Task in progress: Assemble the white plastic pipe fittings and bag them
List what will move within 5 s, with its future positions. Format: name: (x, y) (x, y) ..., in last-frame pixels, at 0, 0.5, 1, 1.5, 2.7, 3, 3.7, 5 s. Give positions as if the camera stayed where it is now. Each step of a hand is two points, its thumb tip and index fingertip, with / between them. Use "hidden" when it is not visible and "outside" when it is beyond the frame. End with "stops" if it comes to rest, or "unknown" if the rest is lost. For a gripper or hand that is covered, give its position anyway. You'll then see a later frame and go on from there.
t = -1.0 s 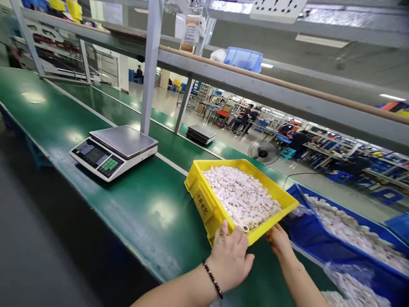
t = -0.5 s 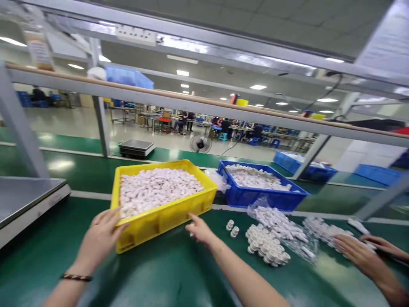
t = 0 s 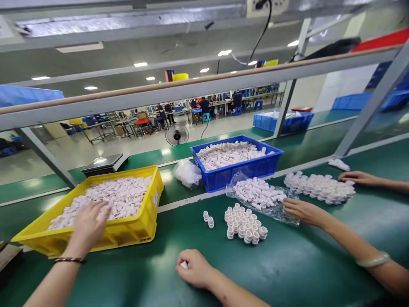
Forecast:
yellow crate of white fittings: (99, 211) (119, 202) (118, 210) (118, 213) stops
white plastic pipe fitting: (184, 265) (184, 267) (185, 268) (185, 266) (185, 268) (185, 268) (185, 255) (183, 259)
left hand: (109, 208)/(108, 204) (146, 209)/(141, 204) (133, 234)/(131, 225) (124, 244)/(124, 234) stops
right hand: (180, 268)/(178, 271) (182, 268)/(182, 267) (182, 265)/(182, 268) (182, 264)/(182, 267) (182, 265)/(183, 269) (182, 265)/(182, 269) (186, 258)/(179, 252) (186, 262)/(180, 259)

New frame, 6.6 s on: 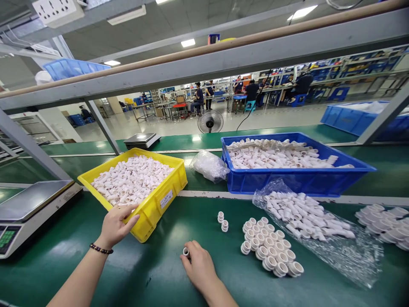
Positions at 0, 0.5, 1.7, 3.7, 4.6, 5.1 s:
yellow crate of white fittings: (135, 188) (135, 187) (135, 187) (156, 187) stops
white plastic pipe fitting: (185, 252) (186, 252) (184, 253) hidden hidden (202, 217)
left hand: (137, 216)/(138, 206) (140, 215)/(140, 207) (151, 212)/(148, 211) unknown

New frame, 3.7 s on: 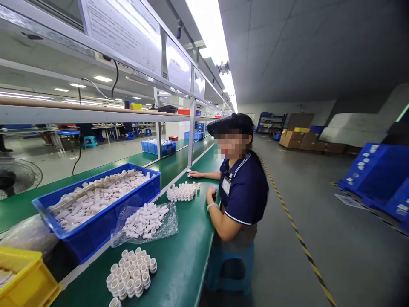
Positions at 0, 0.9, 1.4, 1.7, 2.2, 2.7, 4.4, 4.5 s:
white plastic pipe fitting: hidden hidden outside outside outside outside (93, 272) (93, 272)

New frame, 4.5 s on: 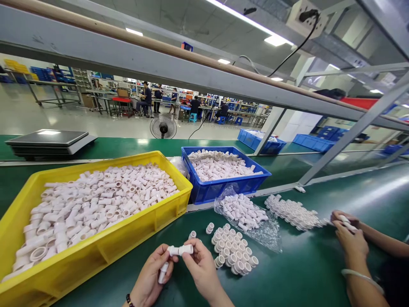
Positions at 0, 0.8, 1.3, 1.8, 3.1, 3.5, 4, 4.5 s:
white plastic pipe fitting: (185, 250) (184, 251) (209, 250) (211, 255) stops
handful of small white fittings: (166, 263) (163, 271) (167, 255) (165, 253) hidden (163, 252) (162, 266) (160, 266)
handful of white pipe fittings: hidden hidden hidden hidden (156, 284) (176, 269) (184, 272) (182, 276)
left hand: (170, 248)/(173, 256) (167, 247)/(169, 255) (169, 257)/(169, 240) (167, 246)/(166, 238) unknown
right hand: (183, 252)/(183, 250) (189, 253)/(184, 249) (213, 248)/(209, 245) (160, 204)/(158, 204) (154, 274)/(150, 275) (184, 254)/(180, 256) (184, 254)/(180, 254) (180, 258)/(177, 257)

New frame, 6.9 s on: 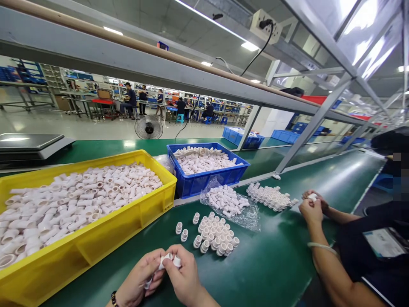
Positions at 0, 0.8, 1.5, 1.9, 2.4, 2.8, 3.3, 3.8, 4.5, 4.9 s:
handful of small white fittings: (155, 271) (150, 256) (160, 238) (144, 251) (148, 251) (148, 249) (148, 250) (138, 250) (145, 257) (143, 253)
handful of white pipe connectors: hidden hidden hidden hidden hidden hidden hidden (161, 228) (165, 250) (163, 251)
left hand: (165, 255)/(165, 265) (152, 237)/(159, 238) (158, 247)/(161, 246) (146, 233)/(149, 235) (151, 231)/(153, 234) (150, 231)/(154, 230) (151, 231)/(152, 234) (142, 233)/(143, 238) (151, 237)/(152, 239) (148, 236)/(149, 236)
right hand: (167, 258)/(166, 260) (176, 236)/(171, 240) (149, 262)/(144, 259) (176, 176)/(177, 172) (190, 170)/(192, 168) (188, 166)/(190, 164) (188, 155)/(189, 155) (163, 215)/(161, 215) (165, 234)/(161, 236) (158, 243)/(158, 242)

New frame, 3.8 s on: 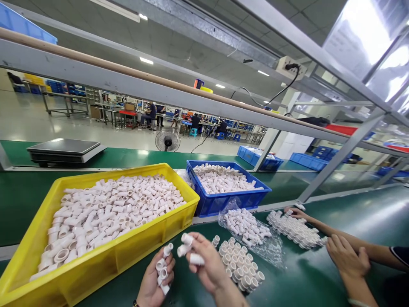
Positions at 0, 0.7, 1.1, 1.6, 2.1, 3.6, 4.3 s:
handful of small white fittings: (164, 269) (170, 278) (168, 273) (173, 284) (172, 288) (176, 284) (176, 286)
handful of white pipe connectors: (190, 250) (189, 274) (188, 275) (197, 266) (192, 268) (230, 246) (208, 254)
left hand: (167, 251)/(169, 256) (176, 257)/(177, 259) (173, 255)/(174, 255) (179, 260)/(180, 265) (179, 262)/(179, 269) (183, 264)/(183, 266) (185, 264)/(184, 270)
right hand: (193, 236)/(189, 235) (190, 256)/(185, 258) (184, 265)/(182, 263) (192, 261)/(192, 259) (191, 269)/(188, 270) (231, 239)/(231, 233) (214, 250)/(211, 244)

